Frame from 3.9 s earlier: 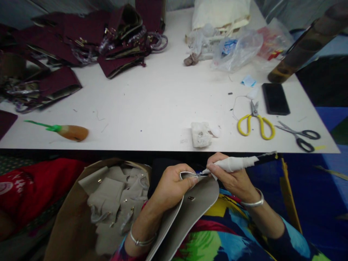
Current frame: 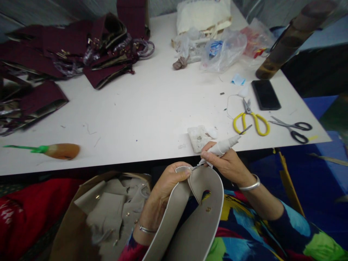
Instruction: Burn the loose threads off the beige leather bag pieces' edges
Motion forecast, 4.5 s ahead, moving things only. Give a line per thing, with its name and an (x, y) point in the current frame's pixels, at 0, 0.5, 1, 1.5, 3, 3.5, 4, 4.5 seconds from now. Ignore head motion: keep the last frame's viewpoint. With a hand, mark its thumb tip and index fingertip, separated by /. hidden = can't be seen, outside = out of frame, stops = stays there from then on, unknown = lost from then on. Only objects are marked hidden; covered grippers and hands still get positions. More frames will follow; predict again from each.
beige leather bag: hidden hidden (190, 223) (198, 233) (202, 259) (202, 258) (203, 259) outside
white wrapped metal-tipped tool: (223, 146) (219, 146) (250, 196) (250, 185) (238, 205) (237, 208) (242, 207) (244, 213)
right hand: (201, 153)/(203, 160) (198, 155)/(201, 160) (209, 191)/(205, 184) (219, 169)/(215, 162) (215, 201)/(216, 194) (215, 199)/(215, 194) (217, 202)/(217, 189) (221, 199)/(221, 190)

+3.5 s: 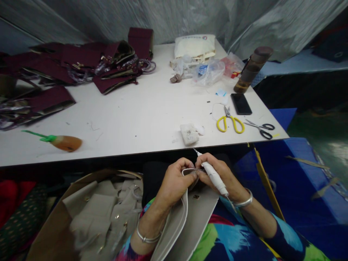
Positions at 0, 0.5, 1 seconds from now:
beige leather bag: (186, 216) (187, 216) (180, 226)
left hand: (199, 174)/(193, 171) (200, 174)/(193, 171) (184, 161)/(191, 162)

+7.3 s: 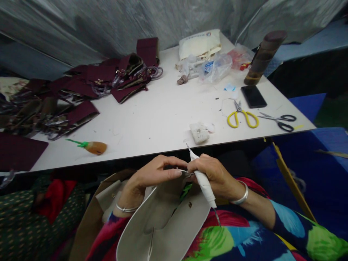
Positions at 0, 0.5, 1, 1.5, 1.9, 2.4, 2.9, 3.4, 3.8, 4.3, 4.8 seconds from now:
beige leather bag: (164, 219) (183, 197) (194, 178) (195, 172) (198, 168) (196, 165) (196, 165) (194, 166) (193, 167) stops
white wrapped metal-tipped tool: (204, 183) (209, 172) (237, 144) (241, 131) (218, 130) (215, 129) (223, 139) (219, 139) stops
small white glue bottle: (210, 128) (210, 128) (210, 128) (210, 128) (210, 128) (208, 127) (212, 134) (209, 134) (209, 136) (209, 135) (208, 134)
left hand: (182, 175)/(190, 170) (196, 168)/(197, 162) (193, 151)/(190, 155) (198, 148)/(196, 152) (198, 149)/(197, 154) (198, 148)/(196, 154) (197, 148)/(196, 154) (197, 149)/(195, 155) stops
right hand: (188, 177)/(191, 177) (195, 162)/(197, 162) (219, 141)/(215, 135) (223, 126)/(223, 124) (213, 127)/(209, 122) (209, 128)/(206, 124) (215, 138)/(211, 131) (214, 137)/(209, 133) (214, 137)/(209, 135) (215, 136)/(208, 134) (216, 134)/(208, 135)

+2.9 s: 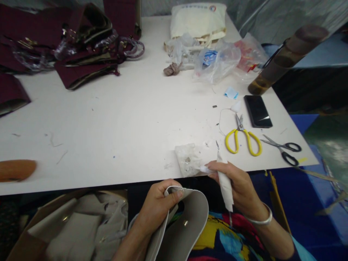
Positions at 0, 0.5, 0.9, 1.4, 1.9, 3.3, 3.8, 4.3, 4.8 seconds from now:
beige leather bag: (181, 225) (178, 225) (176, 226) (175, 226) (174, 227) hidden hidden (181, 255) outside
white wrapped metal-tipped tool: (225, 186) (220, 188) (219, 186) (218, 187) (217, 186) hidden hidden (271, 236) (223, 243)
small white glue bottle: (207, 170) (204, 171) (204, 172) (204, 170) (202, 169) hidden hidden (248, 211) (195, 232)
right hand: (212, 177)/(208, 168) (212, 179)/(206, 174) stops

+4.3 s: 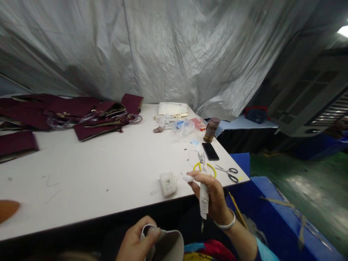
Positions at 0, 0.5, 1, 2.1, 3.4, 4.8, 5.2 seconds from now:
beige leather bag: (163, 245) outside outside (165, 243) (160, 245) outside outside
white wrapped metal-tipped tool: (204, 196) (192, 231) (188, 235) (203, 162) (205, 172) stops
small white glue bottle: (189, 178) (172, 219) (168, 225) (158, 221) (159, 213) outside outside
left hand: (162, 224)/(154, 238) (166, 233)/(164, 223) (168, 232)/(169, 220) (162, 219)/(161, 220) (162, 214)/(164, 213) outside outside
right hand: (192, 185)/(194, 180) (175, 226)/(177, 218) (176, 231)/(171, 225) (202, 162)/(199, 155) (190, 159)/(189, 161) unknown

